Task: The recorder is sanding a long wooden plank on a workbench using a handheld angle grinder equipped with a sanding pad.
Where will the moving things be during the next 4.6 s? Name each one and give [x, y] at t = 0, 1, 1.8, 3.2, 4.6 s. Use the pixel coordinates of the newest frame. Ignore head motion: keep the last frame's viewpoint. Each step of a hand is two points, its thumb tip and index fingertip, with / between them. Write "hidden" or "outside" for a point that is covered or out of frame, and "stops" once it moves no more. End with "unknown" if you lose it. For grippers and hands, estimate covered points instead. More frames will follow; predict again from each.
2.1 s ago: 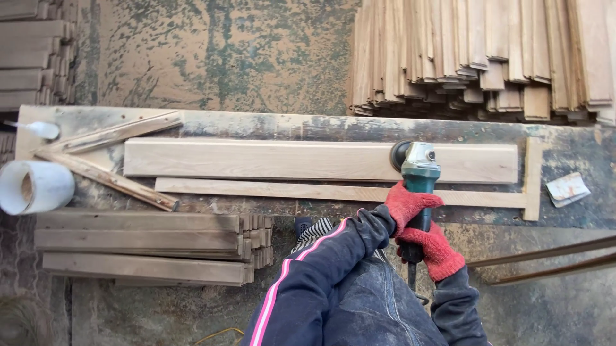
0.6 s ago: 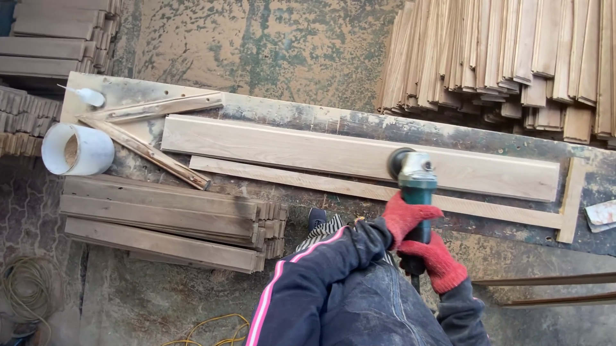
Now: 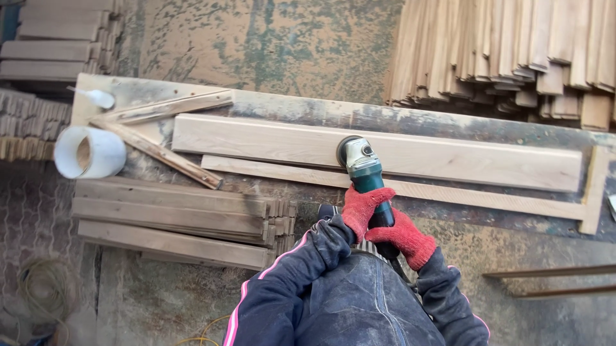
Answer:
teal angle grinder with sanding pad: [369, 185] [522, 188] [522, 186] [486, 193] [505, 183]
left hand: [393, 193]/[372, 184] [558, 202]/[524, 187] [557, 199]/[526, 184] [516, 196]/[484, 188] [540, 190]/[503, 182]
right hand: [365, 235]/[375, 220] [505, 229]/[507, 227] [510, 226]/[512, 224] [492, 240]/[493, 230] [509, 230]/[508, 223]

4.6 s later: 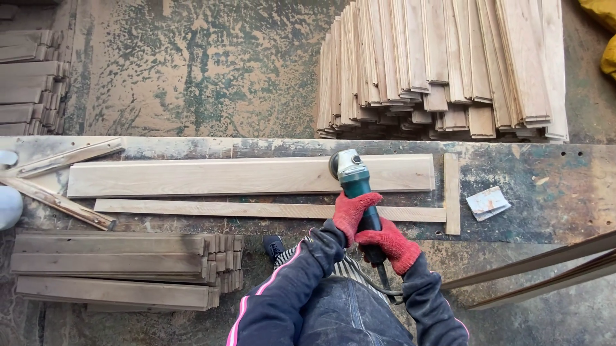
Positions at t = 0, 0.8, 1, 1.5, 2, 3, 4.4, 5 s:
teal angle grinder with sanding pad: [358, 194] [366, 191] [395, 191] [405, 196] [375, 207] [336, 207] [319, 206] [376, 209]
left hand: [385, 198]/[366, 192] [392, 195]/[374, 189] [421, 199]/[404, 190] [424, 208]/[405, 197] [398, 217]/[380, 204] [286, 165]/[284, 157] [273, 170]/[275, 158] [275, 169]/[276, 157]
right hand: [358, 238]/[365, 232] [364, 234]/[370, 229] [386, 231]/[391, 230] [390, 238]/[394, 235] [365, 244]/[368, 229] [324, 243]/[329, 226] [301, 234]/[311, 217] [355, 231]/[358, 220]

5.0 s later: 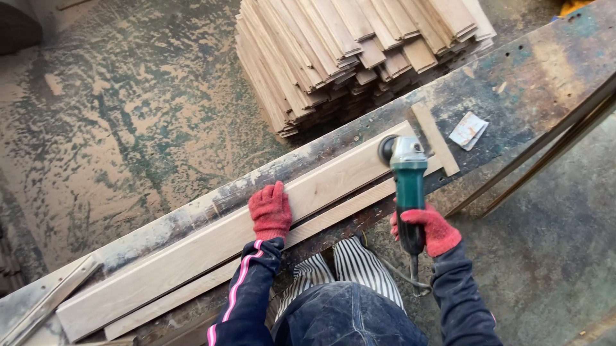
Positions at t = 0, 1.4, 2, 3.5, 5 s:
teal angle grinder with sanding pad: [409, 185] [398, 202] [395, 197] [373, 219] [437, 171]
right hand: [403, 217]/[396, 203] [397, 237]/[389, 222] [392, 231]/[385, 213] [376, 255]/[369, 235] [428, 199]/[419, 185]

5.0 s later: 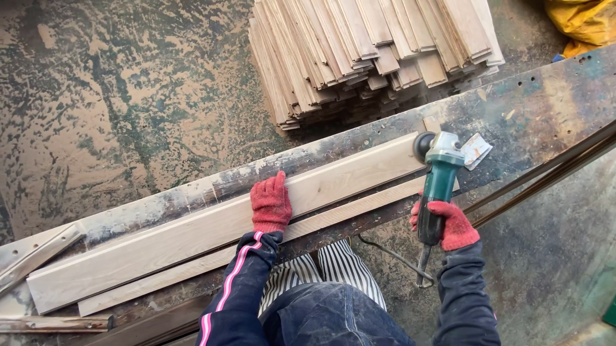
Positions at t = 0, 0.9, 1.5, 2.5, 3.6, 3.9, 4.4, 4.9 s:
teal angle grinder with sanding pad: [440, 181] [281, 232] [382, 185] [391, 190] [300, 222] [366, 198] [342, 228] [342, 234]
left hand: [286, 190]/[284, 172] [228, 196]/[224, 191] [225, 200]/[221, 198] [234, 197]/[231, 194] [229, 196]/[226, 192] [228, 197]/[224, 195] [235, 199]/[231, 196] [237, 199]/[232, 196]
right hand: [428, 207]/[420, 192] [282, 272]/[284, 245] [371, 212]/[365, 196] [379, 218]/[376, 206] [299, 261]/[299, 237] [352, 230]/[350, 213] [334, 264]/[331, 242] [337, 270]/[335, 249]

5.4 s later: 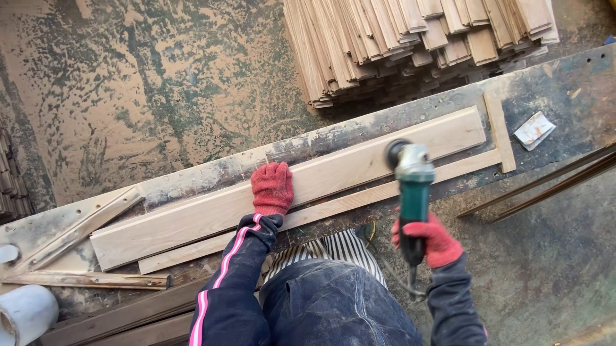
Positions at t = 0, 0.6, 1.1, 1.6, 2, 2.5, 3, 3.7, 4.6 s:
teal angle grinder with sanding pad: [414, 196] [400, 210] [400, 208] [363, 217] [467, 173] [404, 192] [383, 188] [460, 156] [431, 166]
right hand: [403, 229]/[397, 208] [393, 246]/[386, 223] [393, 243]/[385, 221] [366, 260]/[361, 233] [452, 201]/[443, 184] [401, 226]/[392, 207] [384, 225]/[377, 205] [452, 186]/[441, 170] [424, 195]/[416, 180]

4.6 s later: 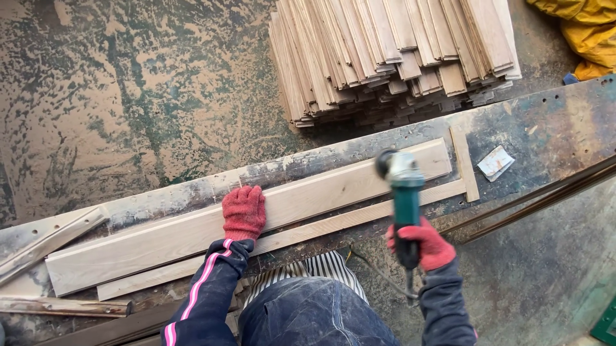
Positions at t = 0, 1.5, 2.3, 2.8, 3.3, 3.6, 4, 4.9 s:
teal angle grinder with sanding pad: [405, 202] [404, 220] [331, 246] [378, 208] [314, 233] [370, 222] [361, 214] [339, 223]
left hand: [263, 196]/[259, 191] [262, 196]/[257, 193] [260, 194]/[255, 192] [254, 191]/[251, 188] [251, 192]/[242, 178] [246, 199]/[246, 189] [240, 201]/[240, 183] [233, 200]/[232, 184]
right hand: [398, 231]/[391, 215] [392, 251]/[385, 230] [329, 283]/[327, 262] [366, 232]/[361, 221] [313, 271]/[313, 250] [361, 256]/[357, 238] [356, 249]/[350, 233] [329, 258]/[327, 239]

